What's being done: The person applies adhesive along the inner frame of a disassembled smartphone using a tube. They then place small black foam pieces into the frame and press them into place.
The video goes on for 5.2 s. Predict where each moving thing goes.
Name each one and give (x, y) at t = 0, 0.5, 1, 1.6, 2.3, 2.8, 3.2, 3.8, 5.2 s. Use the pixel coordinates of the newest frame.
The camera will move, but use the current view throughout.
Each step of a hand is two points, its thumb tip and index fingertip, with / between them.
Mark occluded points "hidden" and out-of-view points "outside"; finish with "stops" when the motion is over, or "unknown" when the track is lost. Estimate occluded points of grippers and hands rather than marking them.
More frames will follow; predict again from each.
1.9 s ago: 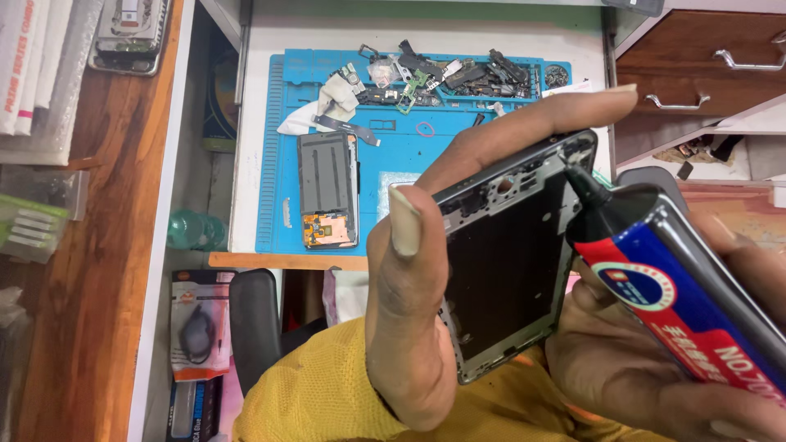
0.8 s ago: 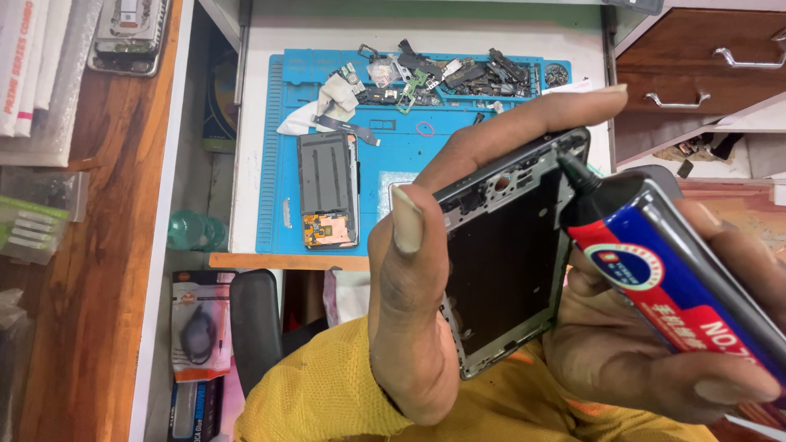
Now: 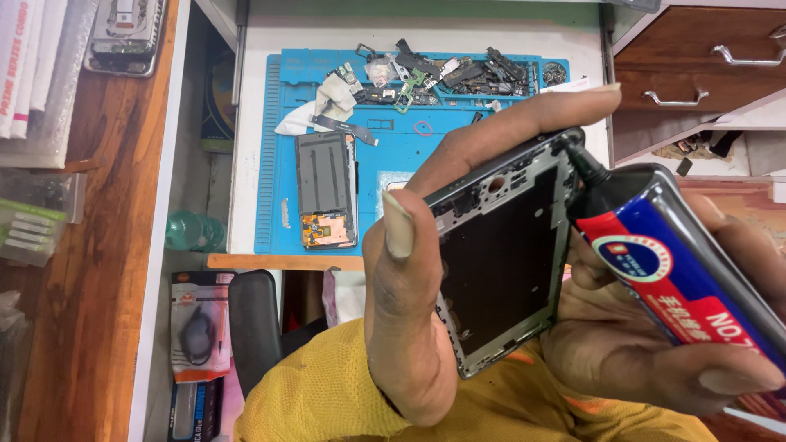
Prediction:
smartphone frame: (500, 255) (495, 253) (494, 253) (500, 255) (497, 255) (458, 232) (584, 213) hidden hidden
red and blue glue tube: (678, 275) (678, 267) (678, 266) (680, 267) (689, 280) (700, 239) (778, 126) hidden (629, 322)
left hand: (361, 223)/(553, 153) (366, 203)/(547, 143) (354, 219)/(541, 155) (360, 191)/(558, 139) (356, 205)/(555, 118) (325, 247)/(456, 106) (546, 385)/(501, 93) unknown
right hand: outside/(721, 224) outside/(715, 213) outside/(716, 223) outside/(710, 218) outside/(734, 245) (756, 326)/(697, 211) outside/(750, 109) outside/(758, 181) (738, 422)/(681, 283)

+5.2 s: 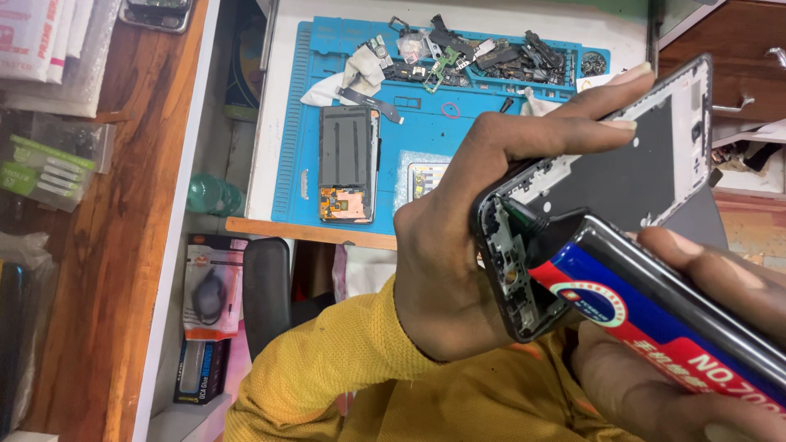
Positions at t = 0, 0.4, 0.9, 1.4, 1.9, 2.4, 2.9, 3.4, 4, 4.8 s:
red and blue glue tube: (657, 317) (659, 316) (660, 316) (662, 316) (663, 316) (672, 308) (671, 309) (686, 292) (684, 298) (697, 281)
right hand: (768, 423)/(716, 282) (767, 432)/(751, 302) outside/(745, 274) (783, 419)/(742, 281) outside/(746, 283) outside/(767, 290) outside/(777, 285) outside outside/(747, 274) unknown

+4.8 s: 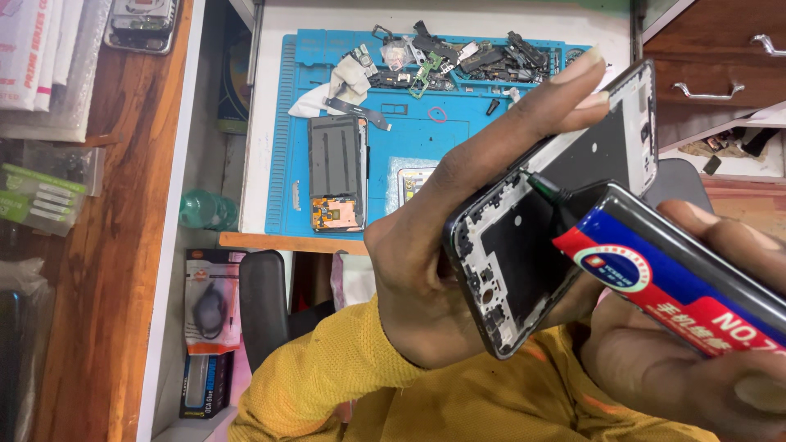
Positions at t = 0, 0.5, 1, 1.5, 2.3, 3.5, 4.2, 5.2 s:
red and blue glue tube: (673, 273) (680, 261) (678, 254) (722, 243) (692, 240) (704, 226) (719, 225) (725, 235)

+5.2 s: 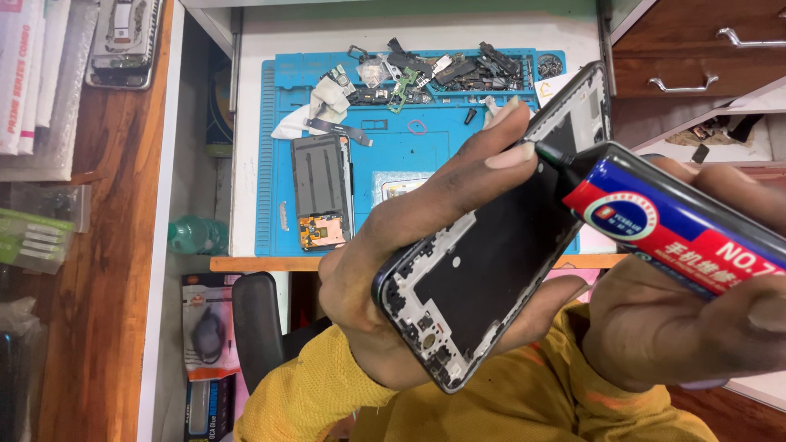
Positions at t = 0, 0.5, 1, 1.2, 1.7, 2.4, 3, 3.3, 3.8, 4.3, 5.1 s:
smartphone frame: (499, 231) (499, 232) (496, 235) (496, 234) (496, 237) (493, 239) (490, 240) (489, 239) (489, 240) (491, 245) (487, 247)
red and blue glue tube: (675, 226) (674, 225) (680, 211) (677, 217) (683, 210) (689, 202) (698, 192) (704, 178) (699, 188) (719, 168) (720, 164)
left hand: (579, 287)/(493, 180) (578, 291)/(489, 191) (575, 300)/(485, 201) (572, 299)/(484, 203) (572, 297)/(493, 194) (570, 301)/(497, 195) (572, 303)/(491, 197) (569, 306)/(486, 199) (569, 307)/(484, 203) (576, 314)/(499, 203) (571, 324)/(498, 212)
right hand: outside/(737, 217) outside/(736, 212) outside/(741, 207) outside/(743, 209) outside/(749, 203) outside/(754, 199) outside/(757, 190) outside/(759, 187) outside/(763, 185) outside/(779, 175) outside

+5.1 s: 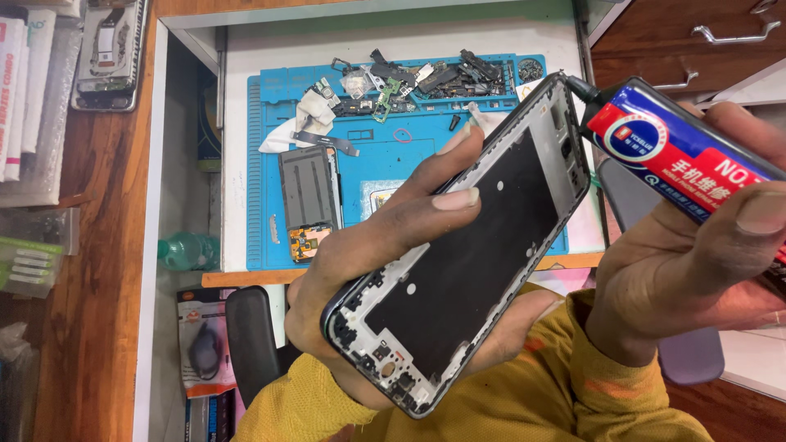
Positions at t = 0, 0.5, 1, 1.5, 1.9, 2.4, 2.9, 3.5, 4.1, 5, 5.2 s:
smartphone frame: (459, 248) (461, 248) (458, 247) (458, 248) (454, 248) (458, 247) (447, 240) (442, 213) (437, 272) (487, 246) (507, 242)
red and blue glue tube: (683, 157) (695, 155) (690, 155) (687, 157) (685, 157) (684, 157) (707, 153) (568, 154) (525, 221) (614, 328) (596, 337)
left hand: (546, 321)/(466, 213) (544, 325)/(465, 219) (544, 324)/(466, 219) (542, 327)/(465, 223) (541, 331)/(464, 227) (546, 316)/(465, 228) (539, 311)/(456, 206) (534, 265)/(412, 184) (336, 213)/(422, 166) (382, 261)/(480, 165) (407, 276)/(504, 170)
right hand: (761, 218)/(757, 154) (780, 220)/(747, 154) (772, 222)/(744, 154) (766, 224)/(744, 155) (765, 222)/(748, 158) (766, 221)/(743, 156) outside/(742, 140) (629, 153)/(546, 140) (579, 187)/(503, 202) (646, 407)/(672, 290) (643, 407)/(667, 301)

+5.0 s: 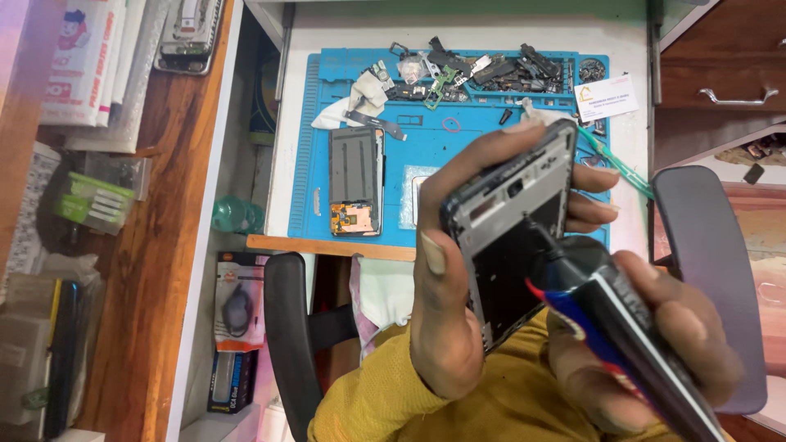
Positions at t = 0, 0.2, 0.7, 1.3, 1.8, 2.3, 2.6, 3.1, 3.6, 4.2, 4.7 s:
smartphone frame: (513, 239) (533, 237) (540, 236) (545, 239) (541, 239) (536, 242) (534, 244) stops
red and blue glue tube: (626, 338) (608, 343) (593, 340) (606, 332) (608, 331) (607, 335) (619, 333) (635, 329) (647, 316) (652, 308) (657, 309)
left hand: (415, 239)/(516, 164) (437, 255)/(539, 170) (437, 252)/(546, 168) (443, 254)/(552, 175) (444, 255)/(547, 174) (436, 259)/(541, 174) (436, 261)/(542, 169) (436, 260)/(544, 162) (440, 256)/(542, 165) (438, 253)/(535, 168) (440, 254)/(537, 169)
right hand: (647, 416)/(692, 308) (644, 414)/(684, 318) (561, 302)/(651, 314) (596, 319)/(676, 303) (607, 327)/(677, 298) (613, 356)/(675, 299) (634, 371)/(681, 300) (644, 317)/(709, 265) (653, 311)/(686, 276) (665, 342)/(705, 293) (685, 351)/(711, 266)

